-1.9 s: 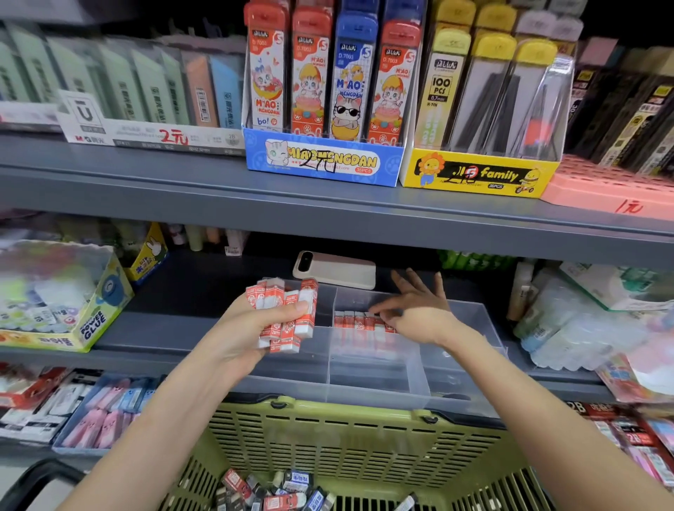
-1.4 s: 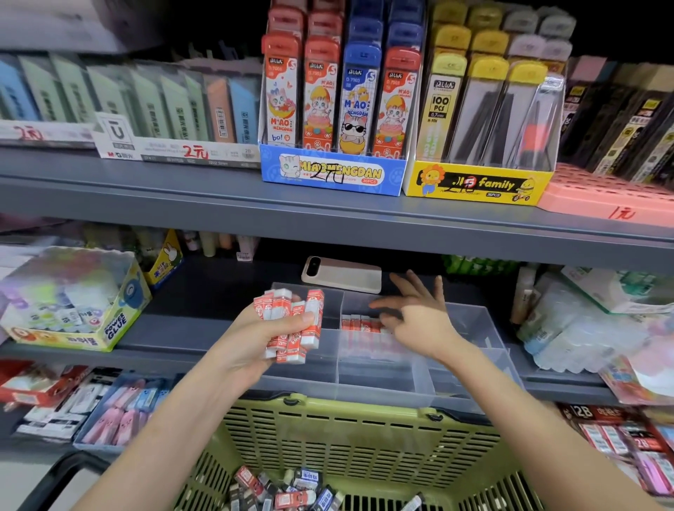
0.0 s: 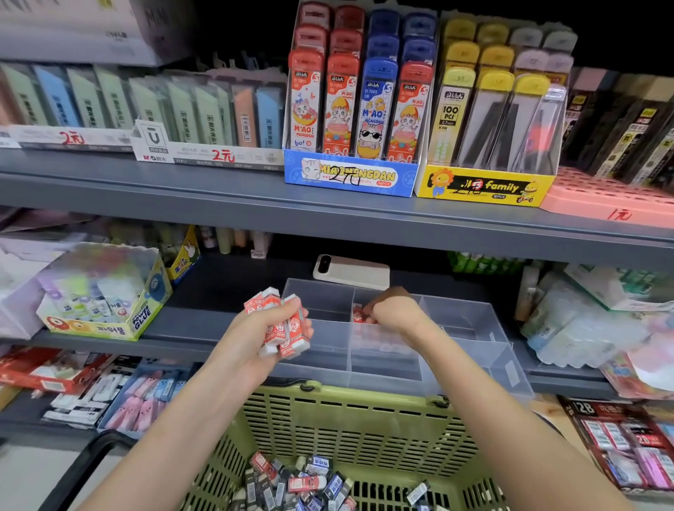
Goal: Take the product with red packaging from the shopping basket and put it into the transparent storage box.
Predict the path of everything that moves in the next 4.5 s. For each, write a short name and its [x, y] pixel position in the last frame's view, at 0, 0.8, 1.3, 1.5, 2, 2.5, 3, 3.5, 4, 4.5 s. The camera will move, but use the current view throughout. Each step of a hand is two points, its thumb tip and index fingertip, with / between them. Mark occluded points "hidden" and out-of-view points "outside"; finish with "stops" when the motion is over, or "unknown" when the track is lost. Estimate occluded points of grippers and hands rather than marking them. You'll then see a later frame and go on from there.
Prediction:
bunch of red and white erasers: [280, 322] [298, 339] [299, 323] [301, 323] [307, 318] [310, 322] [313, 324] [325, 322] [321, 315] [327, 320]
red and white eraser: [370, 315] [399, 302] [373, 315] [369, 315] hidden hidden hidden hidden hidden hidden
red and white eraser: hidden hidden hidden hidden [329, 323] [389, 313] [376, 312] hidden hidden hidden
red and white eraser: hidden hidden hidden hidden hidden hidden [323, 317] [346, 320] [389, 313] hidden
left hand: [301, 304]/[303, 304] [323, 315]/[321, 317] [318, 296]/[315, 302] [318, 297]/[319, 301] [332, 297]/[340, 301] [326, 304]/[328, 308] [333, 314]/[333, 312] [357, 315]/[355, 314] [338, 299]/[340, 305] [354, 305]/[356, 309]
right hand: [374, 312]/[367, 314] [414, 288]/[415, 277] [367, 299]/[369, 299] [367, 301]/[373, 300] [326, 343]/[332, 336] [383, 305]/[407, 317] [380, 314]/[382, 317] [345, 303]/[345, 316] [392, 305]/[392, 306] [378, 283]/[371, 288]

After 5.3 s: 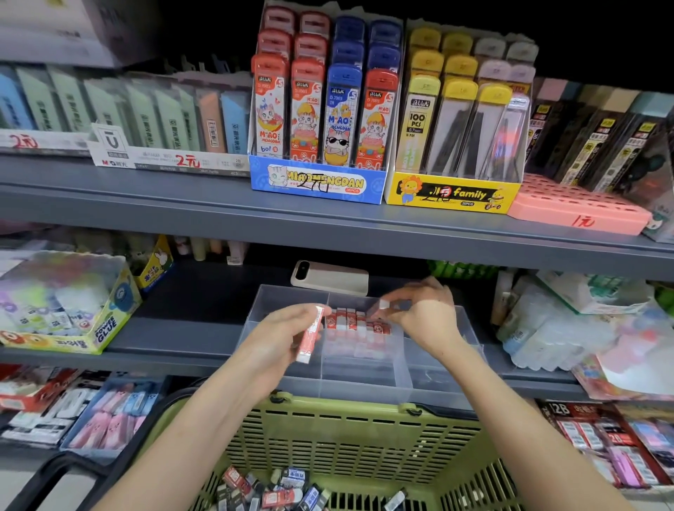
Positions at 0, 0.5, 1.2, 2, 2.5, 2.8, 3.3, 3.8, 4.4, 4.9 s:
bunch of red and white erasers: [310, 334] [329, 328] [374, 316] [381, 326] hidden hidden hidden hidden hidden hidden
red and white eraser: [376, 311] [378, 327] hidden hidden hidden hidden hidden hidden hidden hidden
left hand: [314, 312]/[334, 312] [325, 308]/[331, 307] [360, 314]/[352, 317] [375, 352]/[372, 325] [324, 372]/[320, 359] [256, 507]/[266, 480] outside outside outside outside
right hand: [376, 307]/[380, 299] [379, 316]/[367, 328] [391, 313]/[387, 308] [381, 304]/[374, 302] [391, 327]/[390, 320] [334, 503]/[332, 491] outside outside outside outside

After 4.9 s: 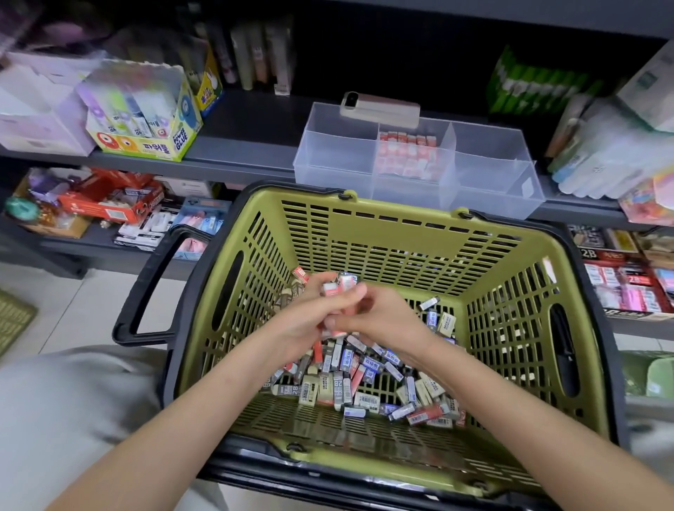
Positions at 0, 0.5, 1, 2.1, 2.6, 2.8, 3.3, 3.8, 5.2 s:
bunch of red and white erasers: [335, 297] [302, 301] [277, 284] [295, 291] [320, 306] [313, 299] [304, 297] [304, 298] [277, 145]
left hand: [367, 296]/[352, 284] [322, 299]/[319, 290] [295, 273]/[291, 266] [322, 289]/[312, 273] [342, 269]/[340, 275] [339, 281]/[333, 272] [325, 276]/[321, 267] [324, 277]/[320, 267] [290, 124]/[278, 112]
right hand: [325, 326]/[330, 315] [325, 354]/[319, 314] [367, 392]/[346, 377] [368, 377]/[358, 357] [331, 301]/[346, 301] [311, 313]/[319, 307] [328, 364]/[357, 372] [334, 362]/[350, 368] [366, 117]/[371, 133]

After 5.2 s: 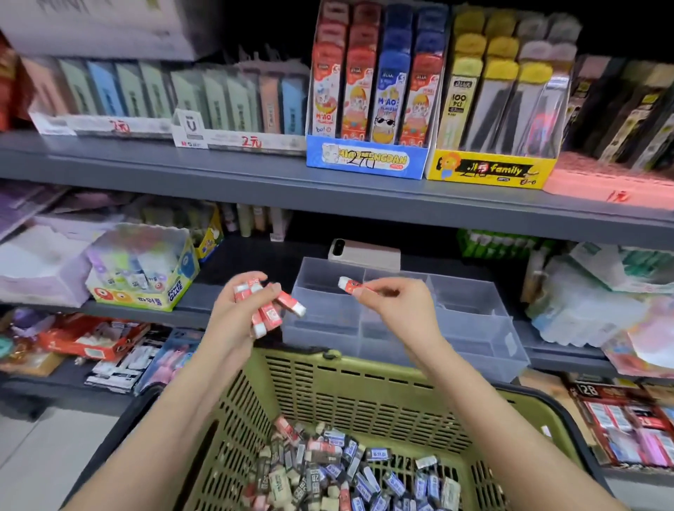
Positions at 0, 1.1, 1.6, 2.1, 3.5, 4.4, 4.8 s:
red and white eraser: [352, 287] [306, 294] stops
red and white eraser: [290, 303] [291, 315] [288, 309] [289, 299] [315, 295] stops
red and white eraser: hidden hidden hidden hidden hidden [335, 284] [329, 298]
left hand: [279, 288]/[268, 277] [288, 301]/[283, 286] [280, 293]/[277, 283] [276, 291]/[272, 280] [267, 280]/[270, 277] [259, 275]/[272, 277] [260, 277]/[275, 277]
right hand: [349, 285]/[354, 297] [316, 294]/[321, 298] [325, 283]/[318, 287] [283, 282]/[287, 292] [308, 263]/[306, 270] [335, 278]/[335, 273] [334, 283]/[333, 278]

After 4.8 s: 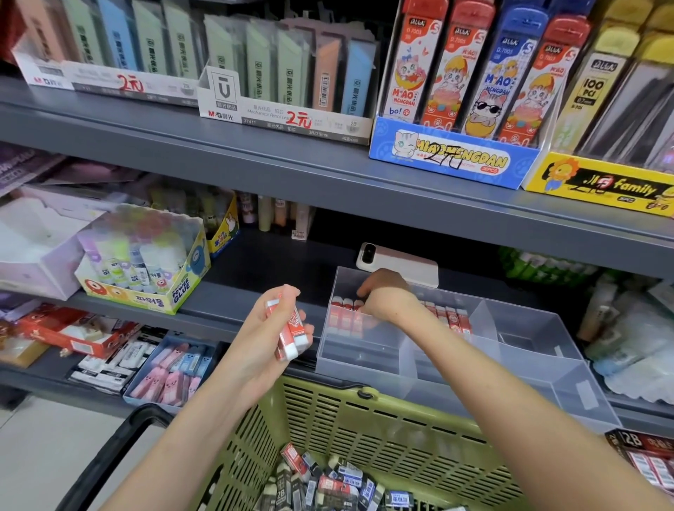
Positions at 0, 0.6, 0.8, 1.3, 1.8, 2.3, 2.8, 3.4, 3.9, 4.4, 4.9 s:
bunch of red and white erasers: [289, 328] [285, 332] [282, 333] [280, 325] [299, 329] [303, 332] [305, 333] [292, 334] [302, 348] [303, 339] [305, 344]
red and white eraser: hidden [294, 314] [295, 310] [477, 305] [475, 323] [467, 322] hidden hidden hidden hidden hidden
red and white eraser: hidden hidden hidden hidden hidden hidden [314, 327] [396, 298] [414, 309] hidden hidden
left hand: [292, 295]/[304, 290] [277, 282]/[303, 287] [274, 282]/[302, 283] [273, 280]/[293, 284] [290, 281]/[314, 286] [295, 285]/[317, 286] [302, 285]/[322, 290] [295, 284]/[318, 286] [303, 290]/[323, 307] [275, 282]/[309, 312] [277, 280]/[308, 308]
right hand: [365, 299]/[363, 292] [285, 319]/[293, 325] [296, 317]/[304, 349] [480, 301]/[496, 345] [476, 312]/[501, 311] [464, 311]/[480, 328] [401, 321]/[402, 330] [400, 306]/[406, 324] [411, 301]/[429, 316] [383, 300]/[392, 331] [328, 338]/[319, 328]

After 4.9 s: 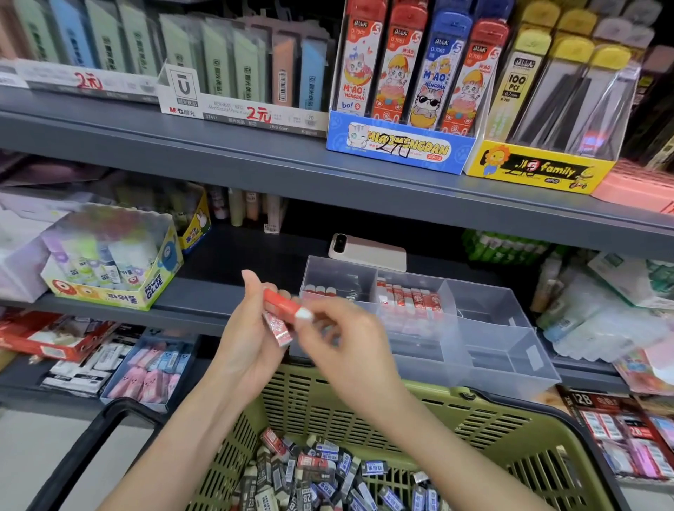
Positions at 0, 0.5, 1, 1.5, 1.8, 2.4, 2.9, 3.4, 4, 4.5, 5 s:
bunch of red and white erasers: [276, 327] [273, 307] [289, 299] [293, 295] [307, 310] [395, 289] [395, 292] hidden hidden hidden hidden
red and white eraser: [286, 306] [352, 299] [342, 304] stops
red and white eraser: [316, 463] [316, 463] [316, 463] [316, 463] [316, 463] [316, 463] [316, 463] [316, 463] [316, 463] [309, 463] outside
left hand: [246, 268]/[278, 294] [268, 283]/[280, 282] [275, 286]/[281, 276] [278, 289]/[282, 282] [299, 298]/[298, 287] [319, 319]/[315, 287] [314, 320]/[313, 299] [244, 454]/[239, 433] [228, 498]/[233, 473] [250, 497]/[255, 473] outside/[331, 482]
right hand: [297, 318]/[288, 310] [362, 277]/[351, 289] [343, 281]/[338, 280] [349, 276]/[333, 274] [314, 308]/[306, 305] [392, 288]/[409, 303] [409, 287]/[410, 302] [330, 504]/outside outside [312, 469]/[303, 441] outside

